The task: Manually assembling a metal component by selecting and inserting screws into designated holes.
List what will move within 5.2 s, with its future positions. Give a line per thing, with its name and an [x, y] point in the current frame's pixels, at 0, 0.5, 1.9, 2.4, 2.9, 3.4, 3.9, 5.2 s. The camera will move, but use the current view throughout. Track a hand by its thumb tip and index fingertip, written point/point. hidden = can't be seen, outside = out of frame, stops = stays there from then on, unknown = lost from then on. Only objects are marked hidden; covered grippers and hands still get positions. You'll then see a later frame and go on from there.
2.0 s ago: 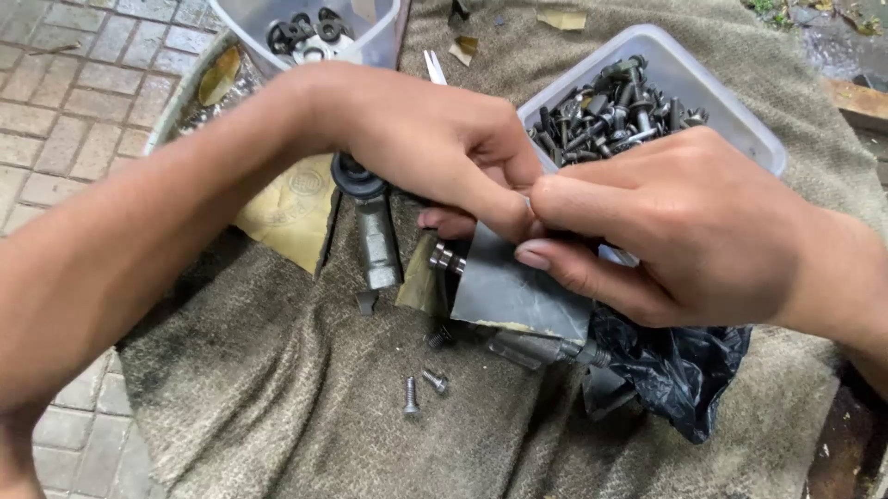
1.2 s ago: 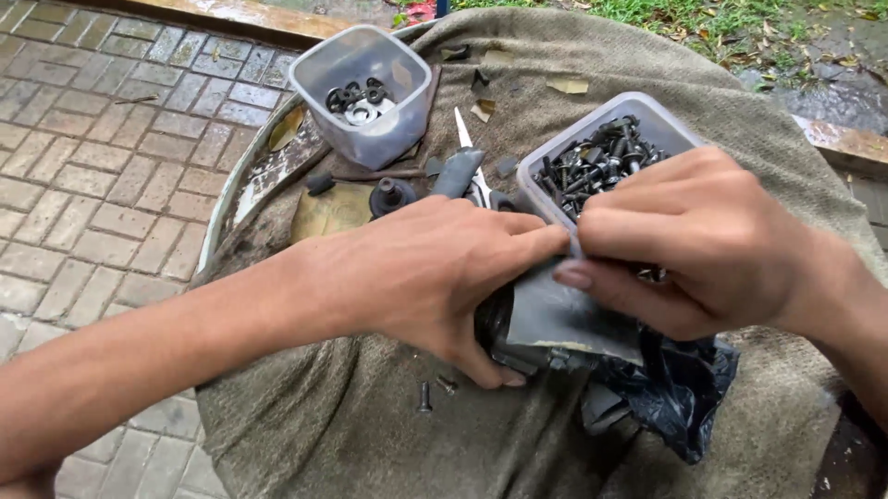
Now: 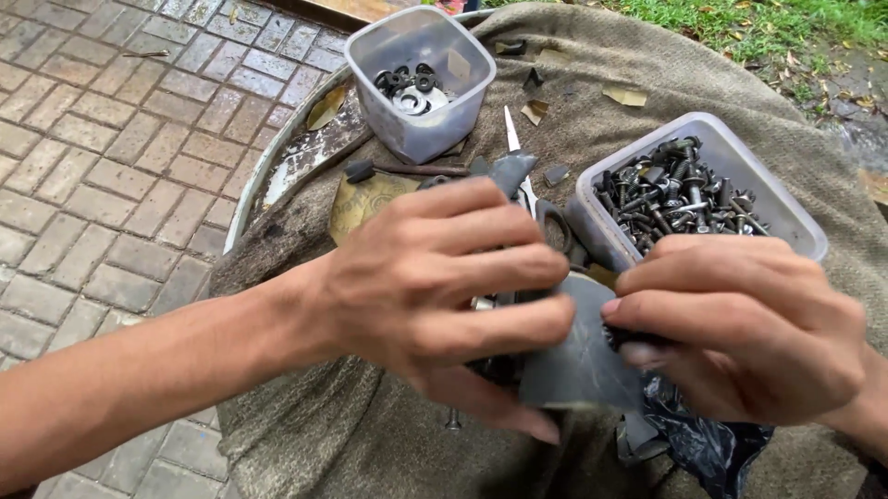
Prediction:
gray sandpaper sheet: [580, 347] [540, 328] stops
small dark screw: [615, 334] hidden [564, 316] [572, 311] [572, 320] [575, 331] hidden hidden
left hand: [567, 442]/[554, 311] [567, 343]/[539, 287] [535, 316]/[546, 282] [537, 318]/[533, 288] [538, 316]/[525, 288] [537, 318]/[530, 287] [537, 320]/[523, 288] [533, 319]/[532, 285]
right hand: [638, 350]/[621, 305] [596, 334]/[580, 294] [572, 333]/[576, 298] [578, 320]/[584, 291] [597, 334]/[579, 294] [584, 348]/[582, 319] [579, 324]/[591, 298] [584, 334]/[588, 306]

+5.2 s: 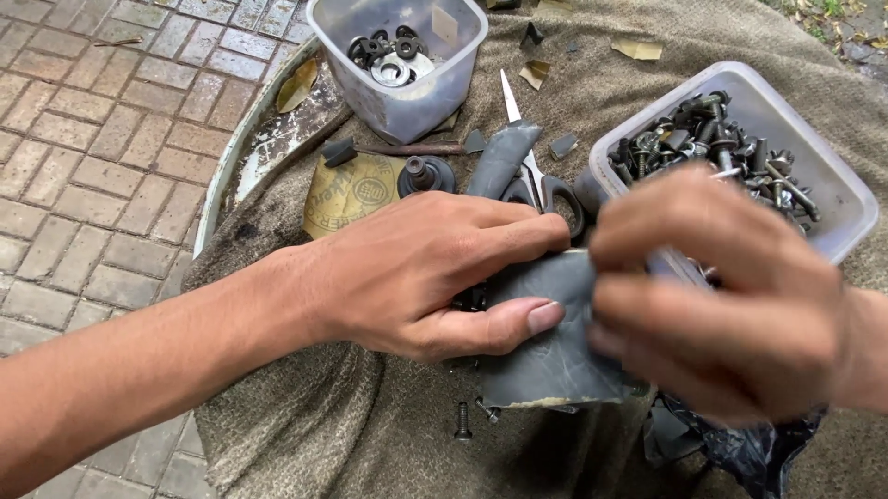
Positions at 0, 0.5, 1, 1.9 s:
right hand: [606, 334]/[608, 298] [606, 351]/[601, 304] [599, 270]/[606, 253] [601, 274]/[605, 253]

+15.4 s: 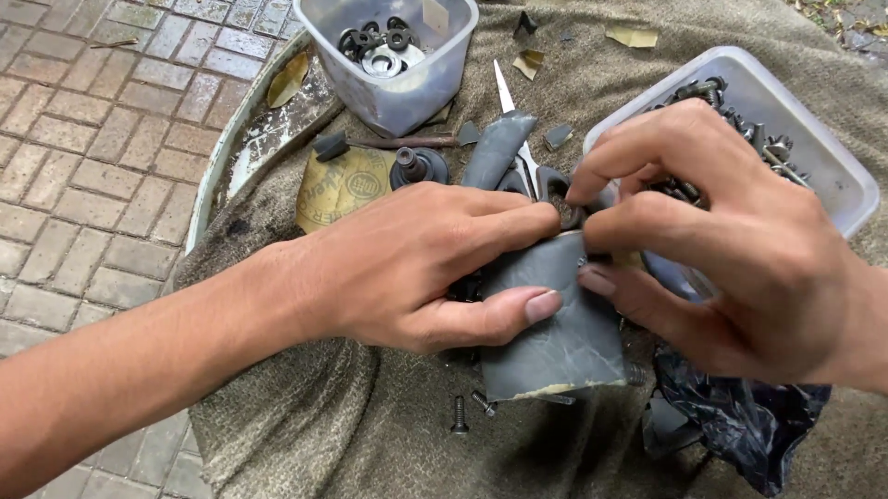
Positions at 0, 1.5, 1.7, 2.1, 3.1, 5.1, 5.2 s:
left hand: [549, 314]/[532, 274] [547, 316]/[550, 271] [546, 313]/[535, 274] [546, 312]/[541, 275] [547, 317]/[531, 276] [540, 319]/[539, 281] [542, 312]/[517, 280]
right hand: [593, 324]/[597, 282] [582, 327]/[588, 278] [586, 320]/[598, 290] [591, 302]/[599, 271] [589, 334]/[589, 282] [602, 378]/[584, 345] [592, 291]/[593, 258]

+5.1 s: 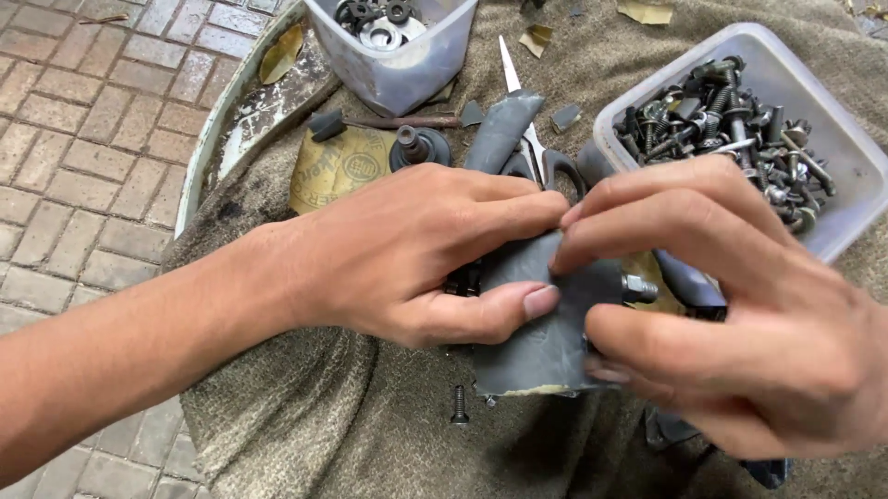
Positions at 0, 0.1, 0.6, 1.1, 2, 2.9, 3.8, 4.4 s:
small dark screw: hidden hidden hidden hidden hidden [603, 233] [598, 253] [595, 262]
left hand: [550, 306]/[546, 266] [552, 299]/[523, 265] [554, 331]/[543, 261] [558, 326]/[531, 260] [557, 326]/[538, 261] [558, 322]/[536, 259] [561, 326]/[553, 262] [559, 321]/[534, 261]
right hand: [614, 368]/[594, 333] [603, 277]/[604, 242] [603, 345]/[589, 298] [591, 283]/[599, 257] [594, 284]/[601, 258] [607, 247]/[609, 229] [593, 313]/[583, 279] [620, 268]/[594, 240]

